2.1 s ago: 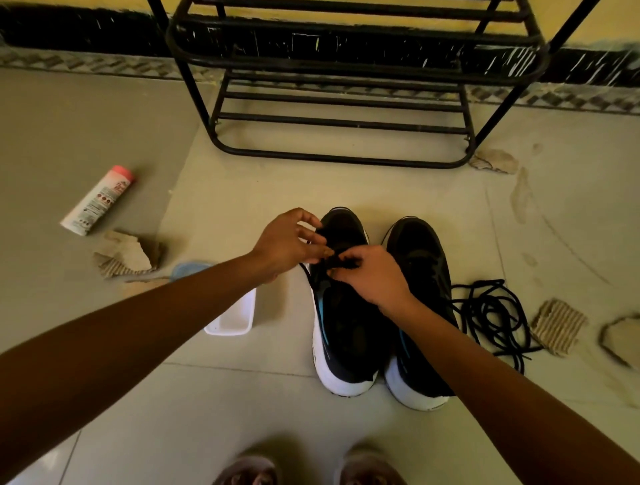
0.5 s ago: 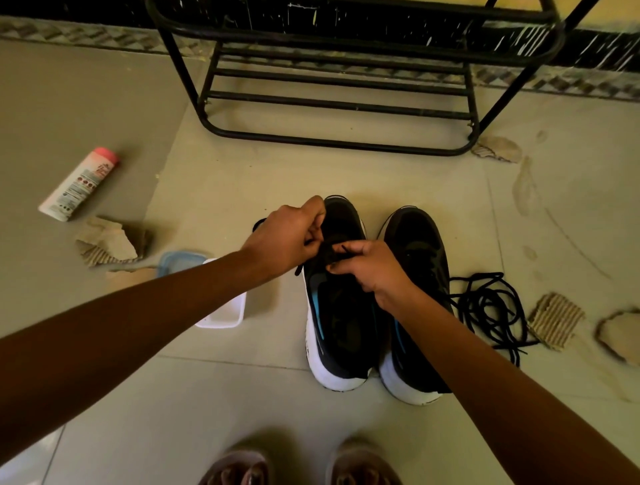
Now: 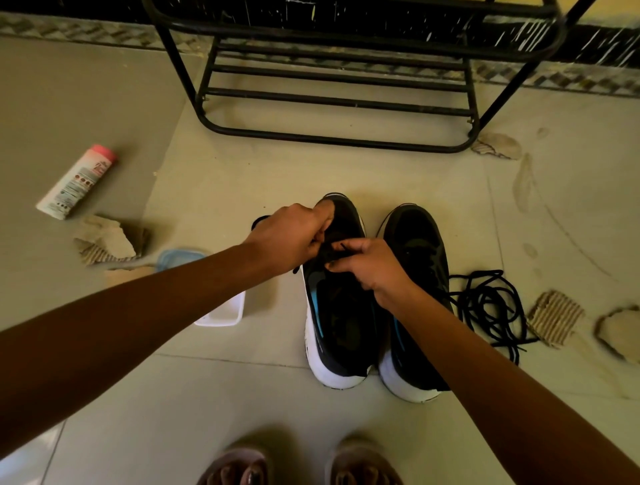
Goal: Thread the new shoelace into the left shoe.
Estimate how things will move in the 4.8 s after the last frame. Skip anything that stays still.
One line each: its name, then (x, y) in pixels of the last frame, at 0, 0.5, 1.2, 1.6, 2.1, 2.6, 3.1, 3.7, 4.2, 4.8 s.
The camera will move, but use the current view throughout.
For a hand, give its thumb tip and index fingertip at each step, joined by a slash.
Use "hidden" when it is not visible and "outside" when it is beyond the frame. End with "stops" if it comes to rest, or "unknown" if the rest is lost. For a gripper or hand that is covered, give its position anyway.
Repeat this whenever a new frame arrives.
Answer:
black shoelace: (310, 254) (311, 251) (309, 242) (298, 231) (295, 229) (288, 237) (289, 234) (290, 235) (306, 241) (307, 236)
left hand: (316, 238)/(322, 224) (323, 241)/(318, 227) (317, 241)/(321, 238) (320, 257)/(326, 243) (316, 258)/(325, 246) (336, 300)/(300, 294) (332, 289)/(300, 305) (330, 283)/(315, 311) (327, 282)/(312, 310) (324, 284)/(313, 315)
right hand: (324, 266)/(324, 244) (329, 254)/(326, 248) (332, 254)/(325, 243) (336, 252)/(332, 244) (338, 244)/(334, 236) (332, 253)/(336, 253) (333, 250)/(334, 237) (336, 276)/(340, 281) (369, 388)/(377, 383) (329, 250)/(331, 237)

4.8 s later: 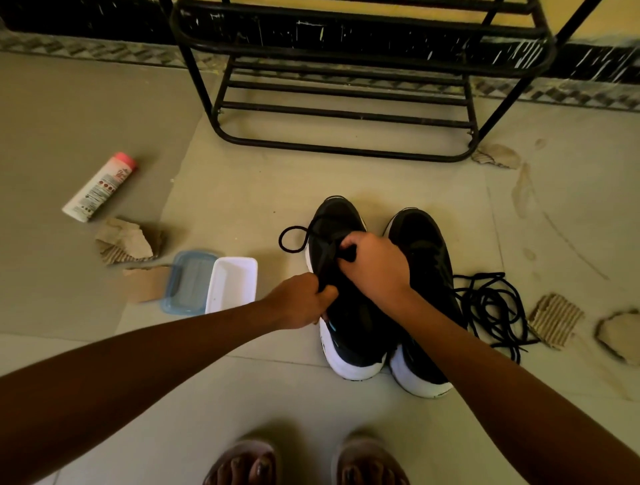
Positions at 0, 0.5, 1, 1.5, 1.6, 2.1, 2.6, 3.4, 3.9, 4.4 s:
black sneaker with white sole: (347, 291) (342, 287) (346, 289) (350, 286) (350, 286) (350, 286) (351, 289) (343, 280) stops
black shoelace: (315, 238) (323, 260) (359, 388) (340, 333) (342, 312) (350, 279) (304, 241) (299, 238) (325, 266) (321, 271)
left hand: (331, 284)/(321, 312) (332, 280)/(323, 310) (331, 280)/(326, 309) (348, 312)/(366, 252) (366, 321)/(379, 273) (388, 299)/(386, 310) (306, 216)/(320, 227) (312, 244)/(334, 254) (341, 261)/(339, 283) (333, 256)/(345, 271)
right hand: (336, 251)/(338, 239) (347, 316)/(349, 314) (382, 468)/(373, 461) (344, 373)/(356, 367) (342, 322)/(353, 322) (362, 239)/(369, 250) (352, 293)/(356, 244) (346, 289)/(357, 252) (348, 279)/(345, 244) (356, 298)/(359, 243)

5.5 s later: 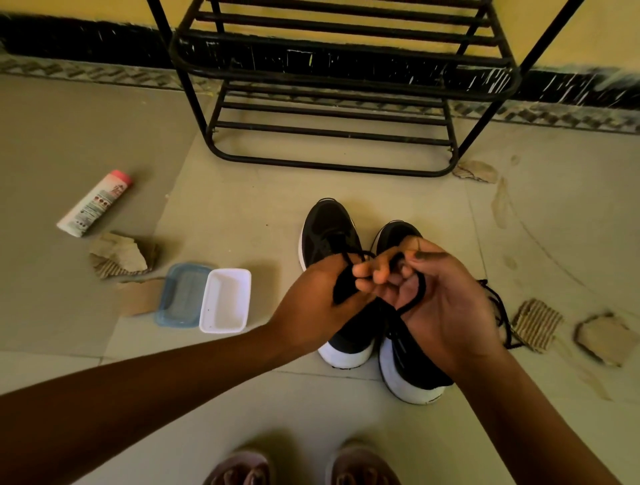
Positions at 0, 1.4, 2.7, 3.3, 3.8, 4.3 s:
black shoelace: (385, 270) (350, 278) outside (418, 103) (285, 251) (295, 284)
left hand: (366, 288)/(375, 274) (364, 244)/(373, 264) outside (436, 2)/(425, 37) (348, 209)/(342, 223) (339, 234)/(332, 231)
right hand: (403, 260)/(406, 276) (345, 280)/(342, 247) outside outside (501, 88)/(473, 92) (348, 255)/(360, 252)

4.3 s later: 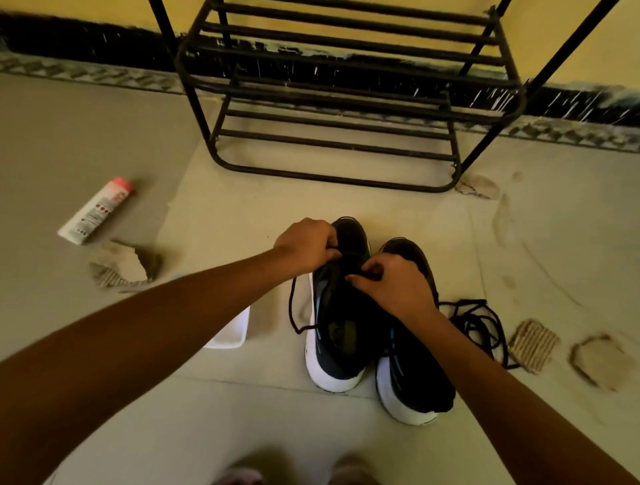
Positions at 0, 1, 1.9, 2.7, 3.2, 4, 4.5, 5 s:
black sneaker with white sole: (341, 305) (340, 307) (347, 308) (345, 324) (345, 324) (345, 324) (345, 324) hidden
black shoelace: (294, 300) (306, 297) (308, 304) (354, 221) (446, 86) outside (456, 80) hidden
left hand: (340, 251)/(333, 248) (356, 229)/(352, 234) (344, 247)/(331, 236) (361, 196)/(368, 201) outside outside outside unknown
right hand: (348, 274)/(360, 269) (346, 260)/(363, 255) (360, 326)/(364, 339) (415, 230)/(396, 219) outside outside (457, 141)/(453, 144) unknown

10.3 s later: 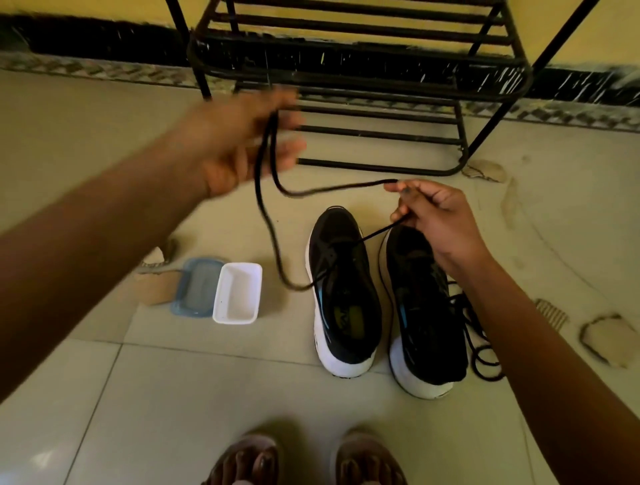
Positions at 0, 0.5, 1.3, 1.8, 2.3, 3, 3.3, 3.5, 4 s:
black shoelace: (280, 200) (381, 220) (356, 208) (314, 288) (308, 310) stops
left hand: (284, 92)/(295, 100) (343, 306)/(336, 313) (301, 249)/(303, 246) (319, 233)/(326, 230) (322, 252)/(326, 248) (332, 255)/(325, 248) (330, 256)/(328, 250) (326, 253)/(326, 249) (337, 252)/(324, 248)
right hand: (400, 187)/(386, 182) (393, 162)/(380, 161) (403, 164)/(396, 162) (365, 202)/(364, 195) (339, 247)/(339, 238) (342, 256)/(341, 241) (341, 254)/(346, 243) (342, 254)/(343, 245) (341, 254)/(348, 243)

